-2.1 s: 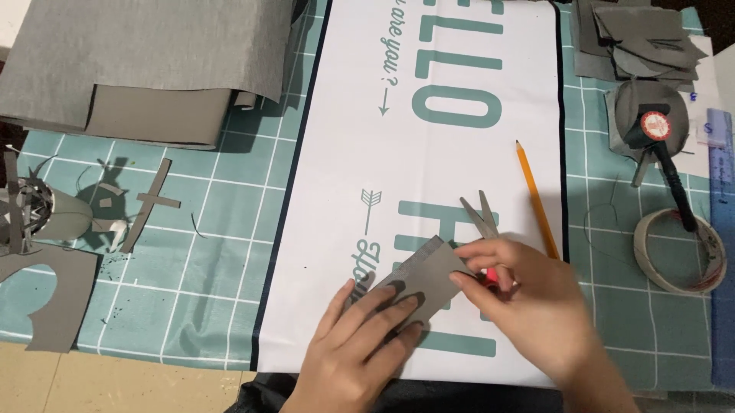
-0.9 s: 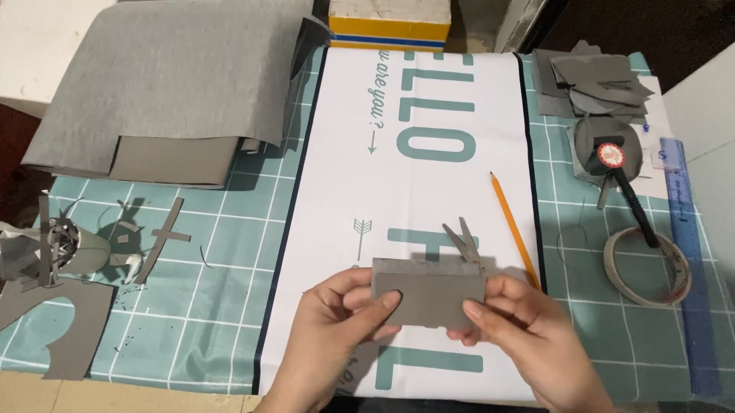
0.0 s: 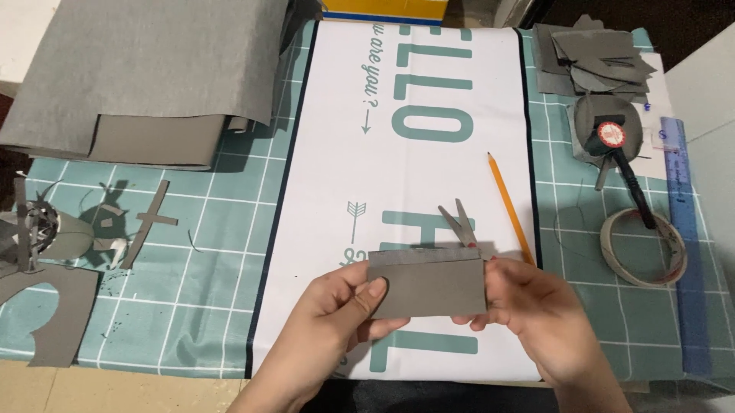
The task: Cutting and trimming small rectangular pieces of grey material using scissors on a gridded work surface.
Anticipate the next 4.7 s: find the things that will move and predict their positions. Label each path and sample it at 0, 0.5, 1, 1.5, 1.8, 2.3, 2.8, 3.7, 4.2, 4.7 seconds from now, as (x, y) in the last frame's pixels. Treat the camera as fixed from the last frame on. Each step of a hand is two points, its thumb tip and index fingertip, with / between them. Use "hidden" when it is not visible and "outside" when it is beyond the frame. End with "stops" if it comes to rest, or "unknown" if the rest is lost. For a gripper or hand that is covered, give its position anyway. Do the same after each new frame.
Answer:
folded grey rectangle with a lighter edge: (426, 283) (425, 286) (433, 288) (434, 291) (434, 292) (414, 309) (409, 308) (396, 305) (400, 307) (408, 313)
left hand: (385, 282)/(413, 282) (384, 284)/(413, 280) (367, 275)/(393, 293) (395, 298)/(422, 282) (392, 299)/(419, 285) (390, 316)/(400, 303) (398, 308)/(412, 295) (375, 292)/(384, 243) (377, 292)/(393, 243) (395, 309)/(418, 288)
right hand: (493, 280)/(469, 284) (476, 293)/(480, 302) (481, 304)/(490, 292) (484, 302)/(495, 294) (480, 306)/(482, 296) (455, 320)/(466, 341) (499, 270)/(460, 288) (438, 308)/(448, 314) (443, 306)/(451, 318) (452, 305)/(481, 321)

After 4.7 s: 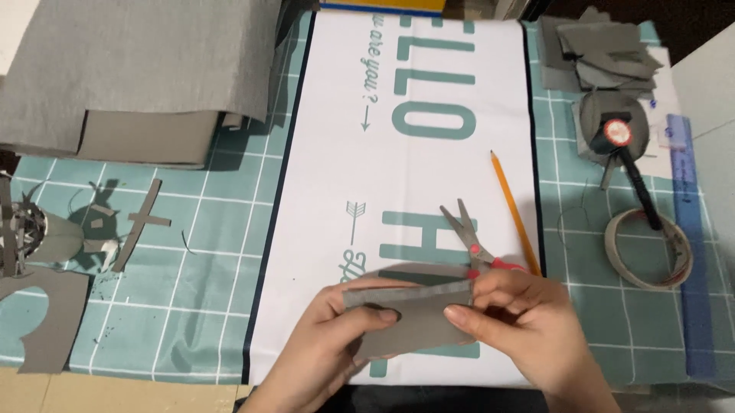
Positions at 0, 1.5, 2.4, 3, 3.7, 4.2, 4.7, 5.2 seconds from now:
folded grey rectangle with a lighter edge: (409, 318) (392, 219) (392, 217) (391, 217) (392, 217) (416, 221) (423, 217) (432, 221)
flat grey rectangular piece: (598, 38) (598, 38) outside (618, 5) (522, 122) (450, 197) (436, 182) (441, 185)
left hand: (396, 315)/(419, 292) (386, 210)/(394, 203) (385, 208)/(397, 203) (385, 208)/(397, 202) (385, 210)/(398, 205) (409, 220)/(405, 199) (415, 213)/(398, 214) (424, 218)/(400, 216)
right hand: (453, 309)/(484, 326) (667, 28)/(661, 33) outside (659, 16)/(669, 0) (566, 130)/(569, 115) (492, 227)/(494, 207) (481, 234)/(469, 215) (497, 240)/(491, 205)

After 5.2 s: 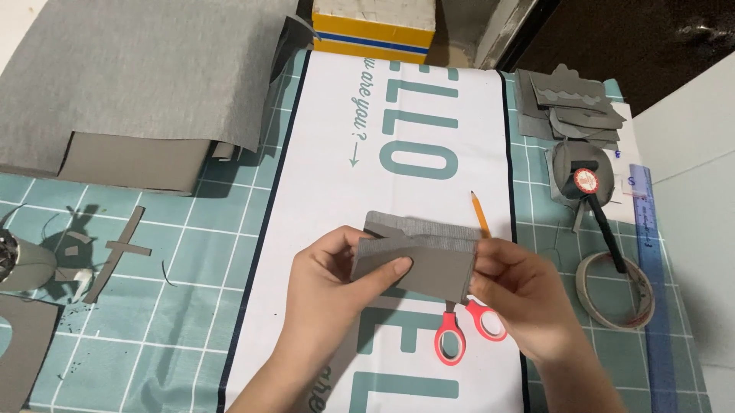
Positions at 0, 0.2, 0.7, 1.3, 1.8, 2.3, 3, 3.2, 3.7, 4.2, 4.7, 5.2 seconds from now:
folded grey rectangle with a lighter edge: (413, 266) (409, 263) (408, 265) (407, 272) (376, 247) (387, 258) (401, 247) (395, 245) (399, 246) (400, 245) (391, 259) (379, 249)
flat grey rectangular piece: (423, 227) (421, 225) (422, 231) (422, 237) (583, 101) (541, 116) stops
left hand: (405, 263)/(383, 260) (401, 259)/(373, 266) (402, 263)/(372, 269) (399, 274)/(371, 272) (367, 248)/(345, 256) (380, 257)/(367, 249) (373, 251)/(384, 244) (370, 250)/(380, 244) (368, 246)/(364, 266) (363, 242)/(368, 265) (374, 253)/(396, 254) (367, 250)/(349, 281)
right hand: (474, 281)/(469, 247) (468, 280)/(457, 257) (464, 284)/(448, 265) (476, 273)/(458, 262) (636, 103)/(625, 99) (422, 280)/(428, 257) (439, 257)/(444, 247) (436, 268)/(451, 249) (442, 264)/(452, 248) (443, 262)/(452, 248) (437, 274)/(446, 257) (460, 345)/(488, 307)

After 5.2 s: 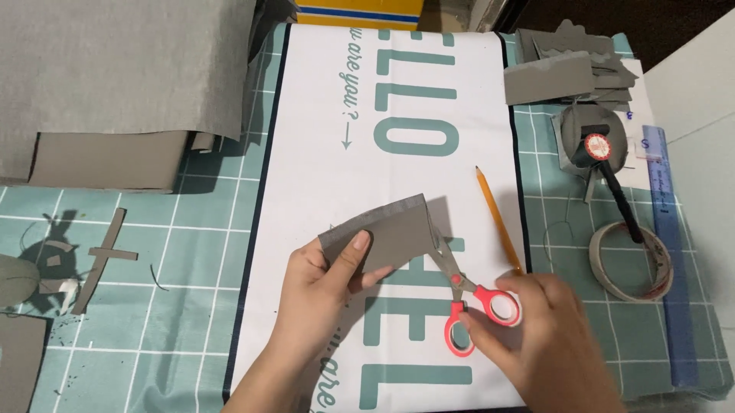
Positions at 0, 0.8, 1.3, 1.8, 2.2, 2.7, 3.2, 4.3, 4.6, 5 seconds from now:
folded grey rectangle with a lighter edge: (377, 235) (379, 233) (378, 233) (387, 242) stops
red-handled scissors: (457, 280) (497, 310) (501, 295) (467, 303) (467, 300) (466, 297) (467, 299) (466, 294) stops
left hand: (364, 237)/(347, 271) (364, 236)/(337, 271) (363, 233)/(335, 276) (367, 247)/(311, 275) (373, 245)/(314, 279) (376, 246)/(316, 280) (371, 241)/(391, 253) (373, 244)/(399, 230) (370, 243)/(395, 229) (369, 242)/(392, 230)
right hand: (469, 327)/(496, 286) (503, 356)/(535, 350) (493, 354)/(490, 341) (469, 362)/(463, 353) (472, 359)/(466, 351) (467, 350)/(465, 338) (465, 346)/(463, 343) (461, 341)/(459, 342) (462, 339)/(464, 339) (462, 335)/(463, 346)

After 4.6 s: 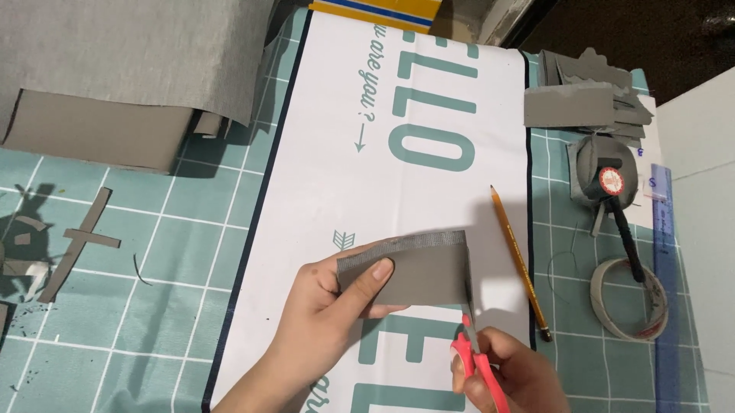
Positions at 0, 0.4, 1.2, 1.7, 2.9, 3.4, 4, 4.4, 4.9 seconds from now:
folded grey rectangle with a lighter edge: (403, 271) (403, 270) (405, 275) (404, 274) (406, 276) (409, 281) (399, 266) (376, 248) (378, 253)
red-handled scissors: (469, 320) (468, 317) (469, 317) (467, 317) (466, 313) (472, 309) (484, 296) (478, 332) (490, 345)
left hand: (385, 266)/(409, 251) (384, 264)/(406, 252) (387, 267)/(410, 262) (386, 268)/(409, 261) (388, 269)/(412, 253) (392, 273)/(416, 252) (382, 263)/(401, 249) (365, 249)/(381, 250) (366, 254)/(382, 248)
right hand: (460, 369)/(461, 367) (461, 365)/(459, 375) (464, 367)/(456, 374) (465, 369)/(459, 376) (457, 368)/(452, 380) (456, 362)/(453, 370) (471, 348)/(482, 366) (485, 376)/(512, 383) (501, 389)/(529, 368)

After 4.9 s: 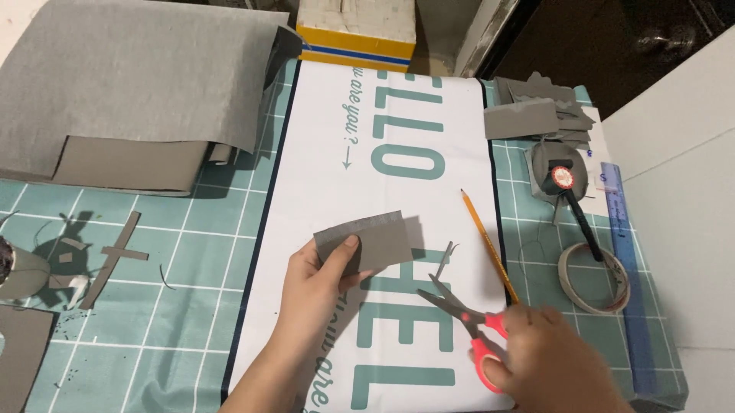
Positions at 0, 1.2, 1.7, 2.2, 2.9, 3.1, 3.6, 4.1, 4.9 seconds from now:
folded grey rectangle with a lighter edge: (364, 243) (355, 256) (355, 256) (355, 256) (363, 255) (360, 252) (398, 306) (415, 316) (415, 298)
red-handled scissors: (466, 317) (554, 306) (545, 304) (541, 303) (545, 295) stops
thin grey offcut strip: (443, 260) hidden hidden (125, 246) (107, 279) stops
left hand: (353, 240)/(366, 237) (439, 256)/(439, 249) (439, 255)/(443, 247) (85, 249)/(84, 245) (369, 256)/(354, 222) (367, 256)/(358, 232) (412, 308)/(412, 294) (430, 322)/(422, 312) (373, 297)/(387, 289)
right hand: (483, 359)/(506, 340) (558, 342)/(579, 339) (543, 341)/(571, 344) (541, 345)/(573, 329) (540, 335)/(574, 325) (530, 327)/(557, 316) (434, 316)/(434, 312) (451, 318)/(445, 314) (450, 298)/(452, 302)

